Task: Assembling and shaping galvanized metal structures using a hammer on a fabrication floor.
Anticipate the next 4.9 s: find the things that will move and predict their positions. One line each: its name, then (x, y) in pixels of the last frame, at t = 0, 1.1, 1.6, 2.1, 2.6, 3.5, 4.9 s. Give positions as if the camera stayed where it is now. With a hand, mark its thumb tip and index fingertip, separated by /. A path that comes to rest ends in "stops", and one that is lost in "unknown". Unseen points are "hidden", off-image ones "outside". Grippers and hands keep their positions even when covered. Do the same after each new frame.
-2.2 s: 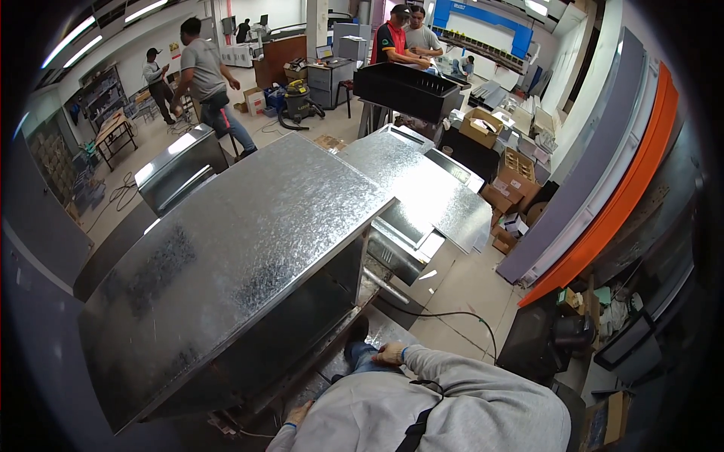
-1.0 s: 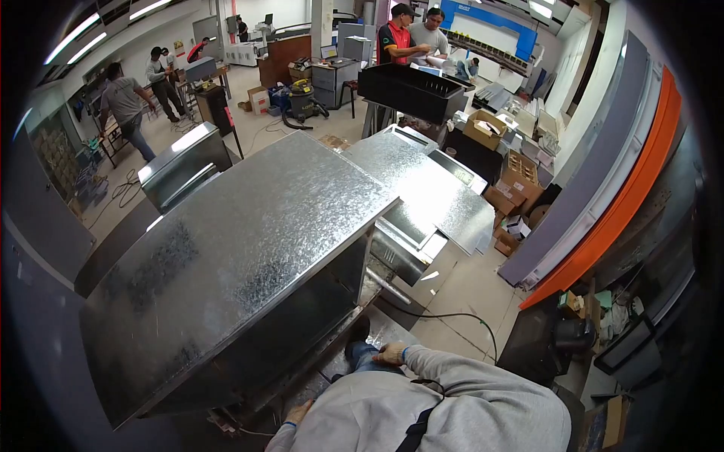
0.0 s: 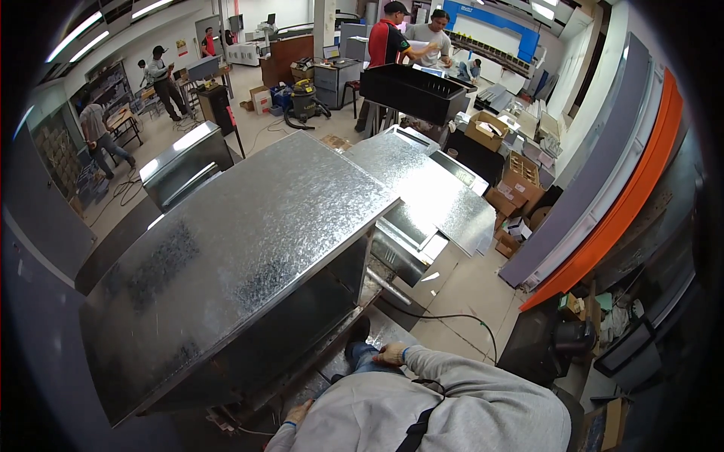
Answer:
left hand: (312, 399)/(308, 407) (311, 399)/(307, 409) (312, 400)/(309, 409) (312, 399)/(309, 408) (312, 399)/(308, 408) (311, 402)/(307, 412) (361, 361)/(353, 374)
right hand: (371, 359)/(379, 357) (372, 360)/(379, 357) (372, 360)/(379, 356) (372, 360)/(380, 357) (372, 360)/(380, 357) (372, 359)/(380, 356) (431, 348)/(433, 352)

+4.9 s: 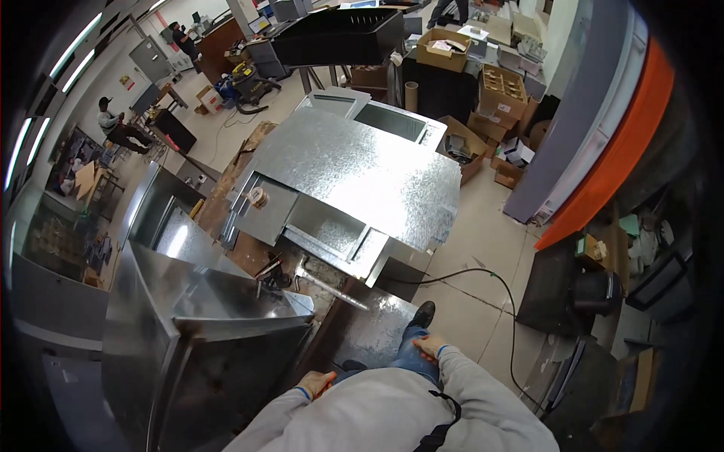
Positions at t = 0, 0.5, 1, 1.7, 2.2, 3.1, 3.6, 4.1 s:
left hand: (334, 373)/(329, 385) (392, 298)/(376, 308) (348, 220)/(328, 223) (356, 200)/(328, 217) (336, 211)/(329, 220) (340, 199)/(335, 214) (337, 204)/(337, 218) (335, 206)/(332, 217)
right hand: (413, 343)/(420, 343) (459, 265)/(453, 280) (471, 214)/(455, 227) (448, 176)/(453, 170) (450, 163)/(455, 167) (475, 166)/(470, 172) (458, 202)/(465, 213) (457, 207)/(460, 217)

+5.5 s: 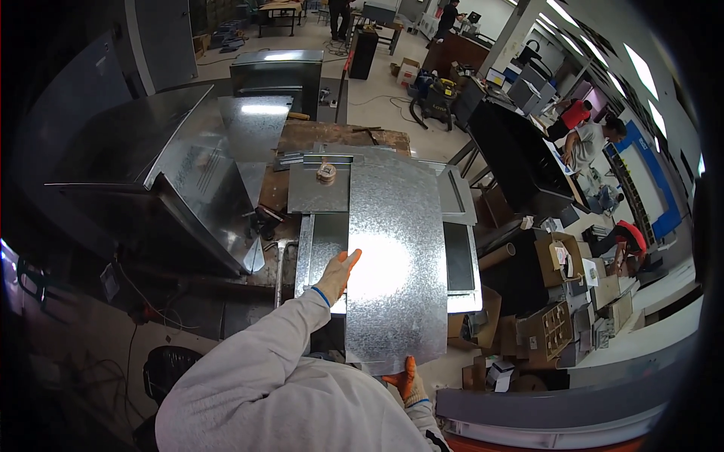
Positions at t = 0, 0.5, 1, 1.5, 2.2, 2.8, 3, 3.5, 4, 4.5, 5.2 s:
right hand: (411, 359)/(400, 354) (412, 359)/(400, 357) (412, 358)/(398, 362) (407, 359)/(399, 370) (396, 358)/(391, 371) (407, 347)/(395, 359) (407, 346)/(396, 358) (420, 344)/(406, 351) (407, 348)/(392, 359) stops

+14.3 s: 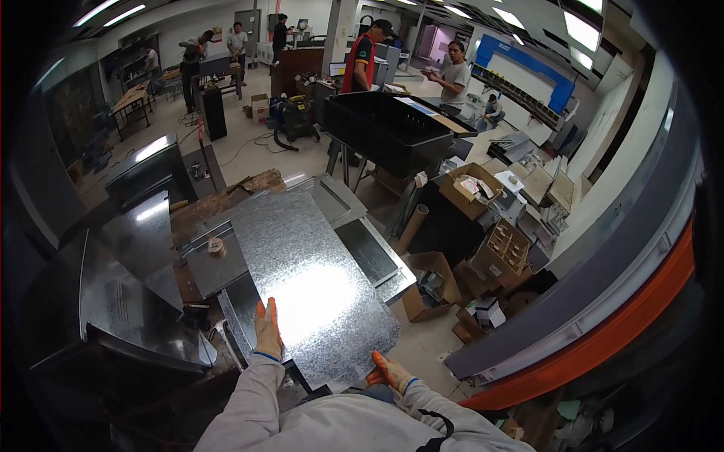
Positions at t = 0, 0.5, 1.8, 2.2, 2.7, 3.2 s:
left hand: (270, 302)/(262, 299) (272, 302)/(264, 300) (272, 300)/(266, 301) (273, 304)/(264, 304) (260, 282)/(279, 281) (267, 274)/(274, 277)
right hand: (375, 352)/(368, 365) (374, 353)/(367, 368) (377, 352)/(370, 366) (385, 352)/(379, 362) (389, 277)/(396, 270) (355, 255)/(363, 260)

